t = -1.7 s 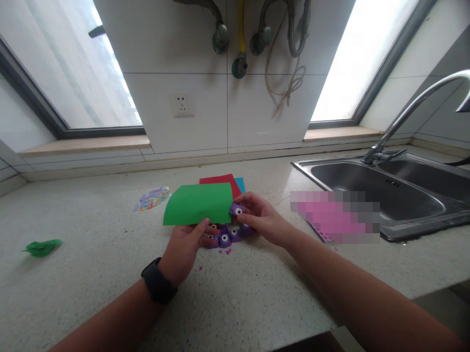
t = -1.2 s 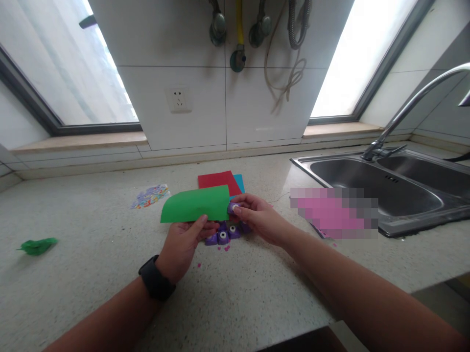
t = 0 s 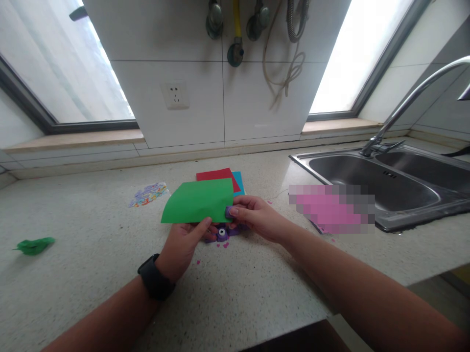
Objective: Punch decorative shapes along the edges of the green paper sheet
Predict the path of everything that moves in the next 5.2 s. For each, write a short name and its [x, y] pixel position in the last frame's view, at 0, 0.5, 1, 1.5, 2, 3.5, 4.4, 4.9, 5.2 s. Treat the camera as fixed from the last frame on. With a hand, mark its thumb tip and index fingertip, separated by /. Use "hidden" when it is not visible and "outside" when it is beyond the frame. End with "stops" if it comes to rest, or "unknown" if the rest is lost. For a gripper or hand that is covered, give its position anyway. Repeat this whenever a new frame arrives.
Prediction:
green paper sheet: [199, 200] [212, 201] [209, 200] [202, 198] stops
purple craft punch: [231, 212] [240, 206] [250, 211] [246, 208] [244, 211] stops
left hand: [212, 219]/[213, 224] [179, 203]/[198, 200] [207, 220]/[208, 219] [205, 217]/[201, 220] [203, 214]/[200, 214] stops
right hand: [229, 211]/[229, 211] [240, 205]/[236, 206] [250, 214]/[244, 206] [245, 208]/[242, 209] [243, 210]/[245, 216] [241, 211]/[241, 216] [240, 215]/[242, 218] stops

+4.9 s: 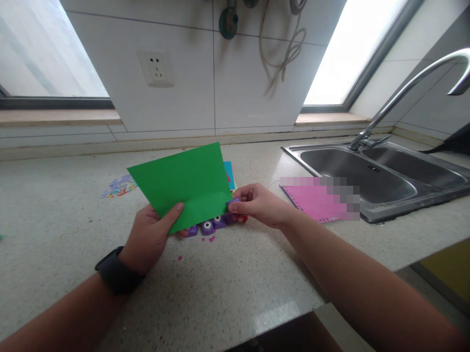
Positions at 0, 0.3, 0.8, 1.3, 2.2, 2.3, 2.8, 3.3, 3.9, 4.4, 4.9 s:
green paper sheet: [183, 186] [183, 186] [183, 186] [183, 184] [184, 187] [185, 187] [179, 183] [172, 179] stops
purple craft punch: [232, 206] [233, 206] [233, 206] [240, 191] [246, 189] [246, 189] [243, 188] [245, 179] [249, 189] [255, 181] [252, 197]
right hand: [227, 208]/[232, 211] [226, 208]/[232, 210] [226, 209]/[233, 211] [238, 187]/[237, 193] [242, 187]/[245, 190] [242, 188]/[243, 190] [241, 183]/[239, 186] [242, 177]/[243, 177] [247, 180]/[250, 190] [254, 170]/[254, 184] [250, 187]/[255, 196]

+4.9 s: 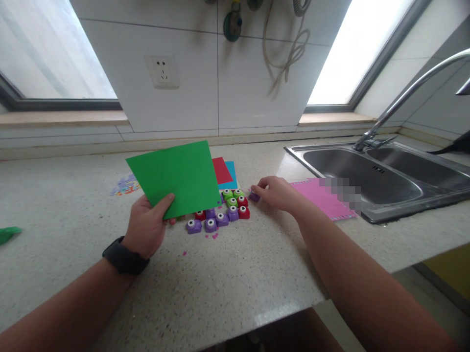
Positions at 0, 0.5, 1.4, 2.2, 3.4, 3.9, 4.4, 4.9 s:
green paper sheet: [177, 178] [168, 174] [163, 172] [174, 176] [179, 178] [172, 175] stops
lime green craft punch: [232, 202] [232, 202] [220, 207] [214, 213] stops
red craft punch: [244, 212] [244, 212] [229, 218] [228, 225] stops
left hand: [178, 194]/[173, 192] [171, 190]/[165, 189] [166, 188]/[161, 185] [176, 192]/[172, 189] [175, 192]/[173, 190] [172, 189]/[170, 185] [173, 190]/[171, 184] [175, 192]/[172, 186]
right hand: [253, 187]/[258, 195] [238, 225]/[232, 187] [213, 233]/[213, 189] [219, 226]/[211, 188] [228, 215]/[228, 213] [229, 210]/[219, 206] [223, 213]/[215, 209] [212, 215]/[212, 210]

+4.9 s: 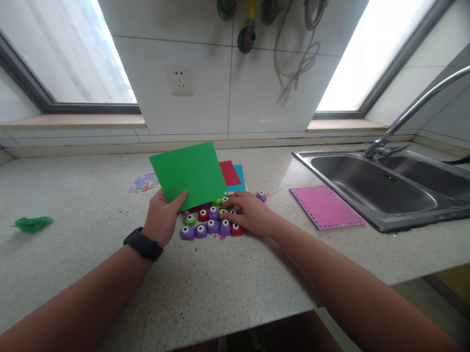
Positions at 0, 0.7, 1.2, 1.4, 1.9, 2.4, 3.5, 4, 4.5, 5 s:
green paper sheet: [189, 175] [197, 175] [212, 182] [210, 183] [197, 189] [206, 174] [209, 165] [210, 167] stops
lime green craft punch: [224, 214] [249, 193] [254, 194] [256, 194] [245, 202] [245, 190] [249, 189] [251, 195] stops
left hand: [189, 192]/[185, 187] [195, 195]/[191, 189] [191, 200]/[200, 197] [204, 219]/[208, 216] [205, 198]/[202, 220] [203, 197]/[198, 194] [217, 184]/[207, 181] [216, 187]/[208, 186] [219, 189]/[214, 193] [220, 190]/[217, 200]
right hand: [221, 216]/[222, 211] [245, 182]/[244, 187] [237, 193]/[236, 197] [238, 193]/[235, 196] [241, 193]/[232, 199] [241, 194]/[235, 186] [250, 181]/[245, 189] [251, 190]/[247, 199] [250, 191]/[245, 198] [250, 191]/[245, 202]

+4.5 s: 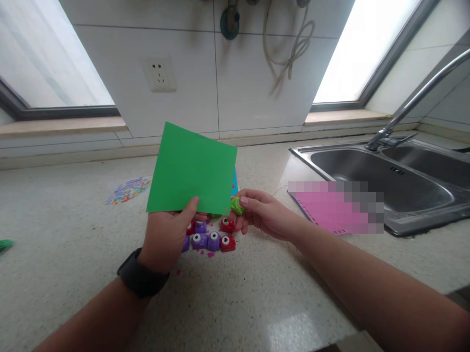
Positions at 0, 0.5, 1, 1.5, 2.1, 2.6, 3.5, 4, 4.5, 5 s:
green paper sheet: [194, 172] [194, 172] [194, 171] [195, 176] [195, 180] [193, 189] stops
left hand: [201, 198]/[198, 202] [202, 199]/[200, 210] [203, 199]/[199, 201] [203, 196]/[198, 194] [206, 197]/[199, 190] [205, 196]/[199, 195] stops
right hand: [238, 198]/[234, 205] [238, 199]/[234, 212] [236, 198]/[235, 212] [236, 193]/[239, 208] [237, 185]/[242, 207] [235, 189]/[240, 205] [232, 194]/[235, 207] [230, 196]/[234, 210] stops

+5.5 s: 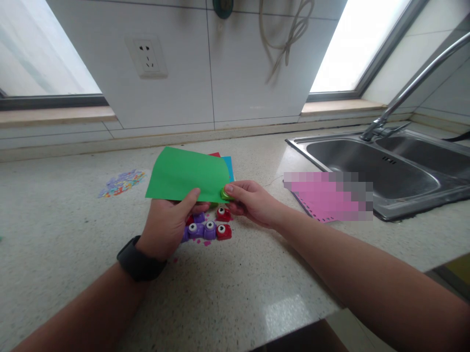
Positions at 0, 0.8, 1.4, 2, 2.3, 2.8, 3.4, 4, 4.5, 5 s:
green paper sheet: [188, 177] [189, 175] [189, 166] [200, 162] [204, 164] [211, 172] [215, 178] [196, 161] [186, 157] [184, 159]
lime green craft punch: [226, 194] [226, 193] [241, 180] hidden hidden hidden hidden [239, 198] [239, 194] [240, 188]
left hand: [202, 188]/[196, 186] [202, 189]/[195, 183] [201, 187]/[193, 182] [196, 186]/[195, 181] [199, 186]/[198, 180] [201, 189]/[203, 182] [201, 192]/[205, 186] [197, 185]/[196, 192] [194, 182]/[190, 190] [193, 182]/[190, 187]
right hand: [223, 186]/[230, 202] [222, 186]/[228, 200] [240, 168]/[236, 185] [233, 186]/[238, 192] [236, 191]/[242, 199] [238, 194]/[234, 195] [248, 167]/[250, 179] [252, 162]/[246, 164] [240, 198]/[238, 190] [233, 193]/[234, 185]

